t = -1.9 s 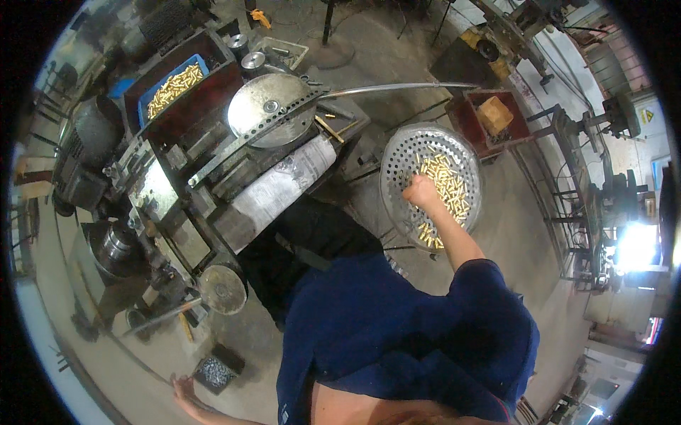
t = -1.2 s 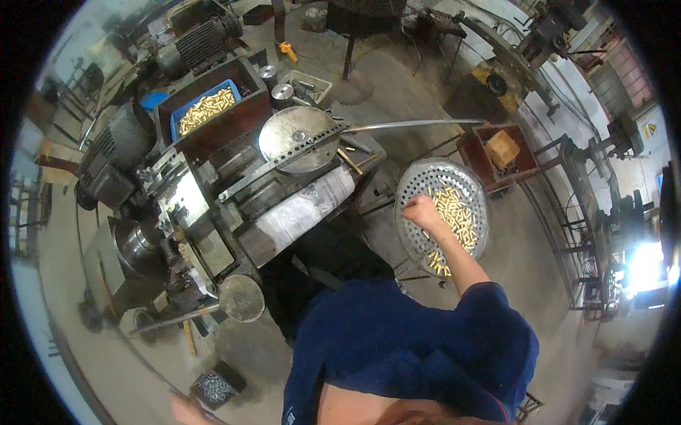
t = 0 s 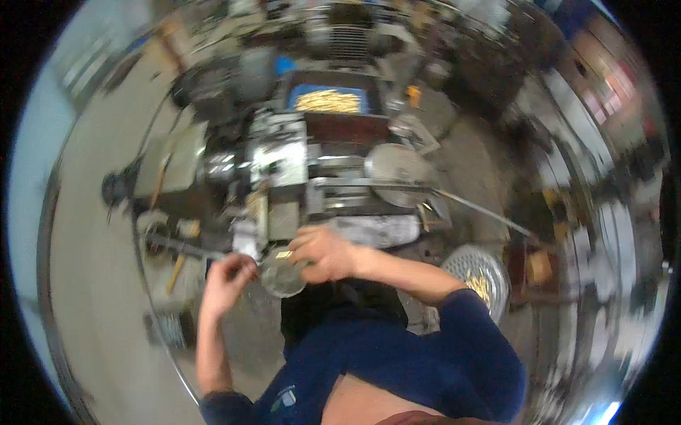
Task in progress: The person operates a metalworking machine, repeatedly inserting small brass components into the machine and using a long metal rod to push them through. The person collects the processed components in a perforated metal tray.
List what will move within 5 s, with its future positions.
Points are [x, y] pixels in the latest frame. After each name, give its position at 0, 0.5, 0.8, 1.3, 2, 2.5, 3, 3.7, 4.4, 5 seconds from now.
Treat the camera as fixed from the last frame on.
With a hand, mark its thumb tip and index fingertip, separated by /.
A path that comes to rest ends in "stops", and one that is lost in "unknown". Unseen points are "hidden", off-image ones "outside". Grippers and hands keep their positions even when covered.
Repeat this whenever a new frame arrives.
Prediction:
small brass component: [284, 255] [243, 165] [242, 165] stops
long steel clamping lever: [149, 303] [138, 302] [131, 296] [106, 301] stops
long steel feed lever with disc: [468, 205] [468, 205] [468, 205] [468, 205] [468, 205] [467, 209] [432, 247] [473, 205] stops
left hand: [250, 269]/[250, 268] [171, 339]/[159, 331] [173, 334]/[158, 330] [120, 333]/[117, 331] [202, 280]/[199, 269] [176, 239]/[182, 243] [179, 237]/[180, 242] [178, 247]/[180, 247] [210, 278]/[203, 275] [129, 315]/[120, 308]
right hand: [307, 271]/[295, 262] [255, 170]/[254, 163] [249, 177]/[245, 173] [251, 177]/[253, 173] [436, 198]/[432, 188] [472, 221]/[477, 215] [433, 276]/[434, 271] [452, 220]/[465, 198] [417, 239]/[416, 228] [255, 174]/[252, 166]

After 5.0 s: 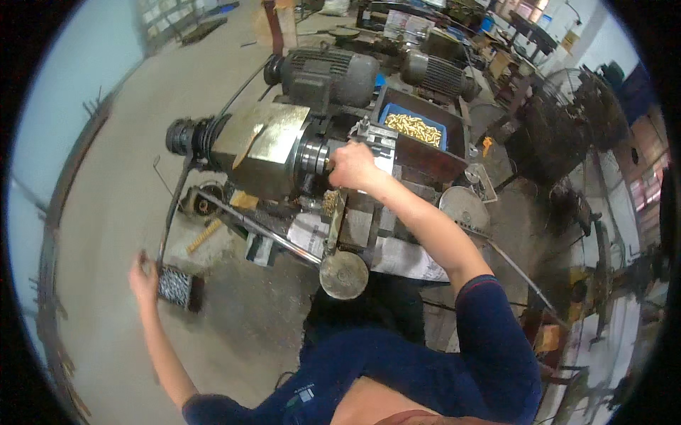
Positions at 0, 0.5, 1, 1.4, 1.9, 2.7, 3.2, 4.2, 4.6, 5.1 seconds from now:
small brass component: hidden hidden hidden hidden hidden [466, 337] [401, 261] [355, 228] [331, 163] [330, 162]
long steel clamping lever: [165, 239] [149, 231] [187, 247] [188, 241] [189, 232] [186, 230] [192, 260] [192, 260] [187, 257] [187, 244]
left hand: [154, 262]/[146, 251] [142, 260]/[135, 260] [192, 285]/[181, 282] [189, 269]/[189, 265] [194, 272]/[194, 266] [192, 267]/[191, 262] [323, 235]/[326, 234] [293, 246]/[294, 241] [197, 296]/[181, 280] [188, 293]/[177, 279]
right hand: [342, 175]/[340, 167] [327, 174]/[331, 167] [341, 168]/[347, 162] [415, 178]/[414, 159] [474, 342]/[478, 346] [468, 338]/[474, 340] [410, 283]/[401, 269] [376, 248]/[366, 235] [343, 172]/[339, 167] [333, 176]/[333, 171]

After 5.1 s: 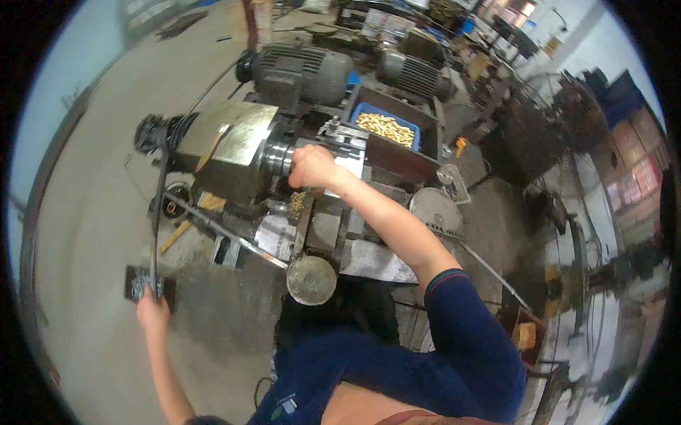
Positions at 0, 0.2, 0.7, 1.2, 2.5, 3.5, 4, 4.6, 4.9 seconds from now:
long steel clamping lever: [153, 250] [121, 242] [125, 231] [125, 231] [125, 231] [125, 231] [125, 231] [126, 220] [157, 229]
long steel feed lever with disc: [490, 270] [490, 270] [490, 270] [486, 262] [464, 282] [490, 263] stops
lathe carriage with shiny tool block: [347, 165] [347, 165] [347, 165] [347, 165] [328, 174] [342, 172] stops
left hand: [158, 298]/[147, 284] [112, 282]/[110, 280] [167, 250]/[161, 245] [202, 250]/[201, 240] [207, 211]/[207, 216] [222, 262]/[216, 258] [157, 247]/[151, 236] [114, 255]/[107, 261] [144, 273]/[134, 275]
right hand: [300, 176]/[301, 171] [301, 179]/[305, 174] [370, 208]/[369, 182] [470, 272]/[478, 254] [466, 306]/[471, 305] [437, 279]/[436, 266] [320, 185]/[321, 170] [286, 177]/[288, 168] [281, 177]/[284, 169]

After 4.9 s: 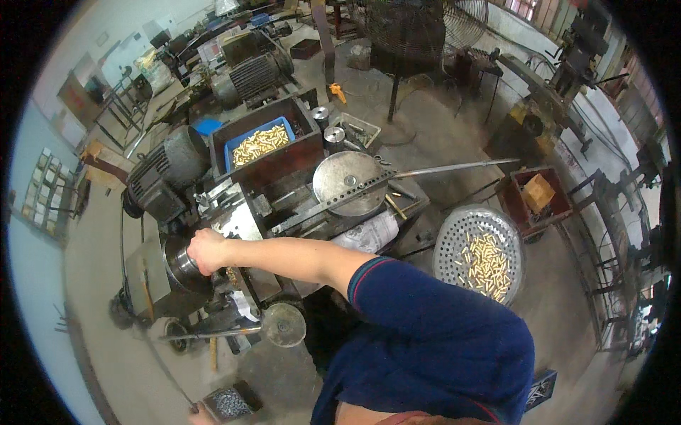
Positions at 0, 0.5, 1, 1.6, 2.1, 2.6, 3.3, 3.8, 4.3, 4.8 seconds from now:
small brass component: hidden hidden hidden hidden [383, 234] [270, 304] [243, 283] hidden hidden hidden
long steel clamping lever: [168, 374] [179, 378] [170, 376] [173, 373] [176, 390] [176, 390] [180, 396] [192, 396] [183, 383] [155, 381]
left hand: [198, 402]/[195, 408] [208, 395]/[206, 395] [204, 396]/[204, 390] [202, 393]/[204, 391] [189, 364]/[184, 358] [263, 305]/[272, 304] [187, 390]/[181, 385] [235, 412]/[224, 412] [232, 417]/[223, 418] outside
right hand: [209, 267]/[206, 259] [259, 191]/[262, 184] [347, 216]/[336, 202] [470, 254]/[478, 253] [393, 245]/[389, 239] [297, 321]/[288, 315] [271, 291]/[256, 286] [218, 252]/[218, 242] [210, 265]/[208, 258] [212, 262]/[211, 252]

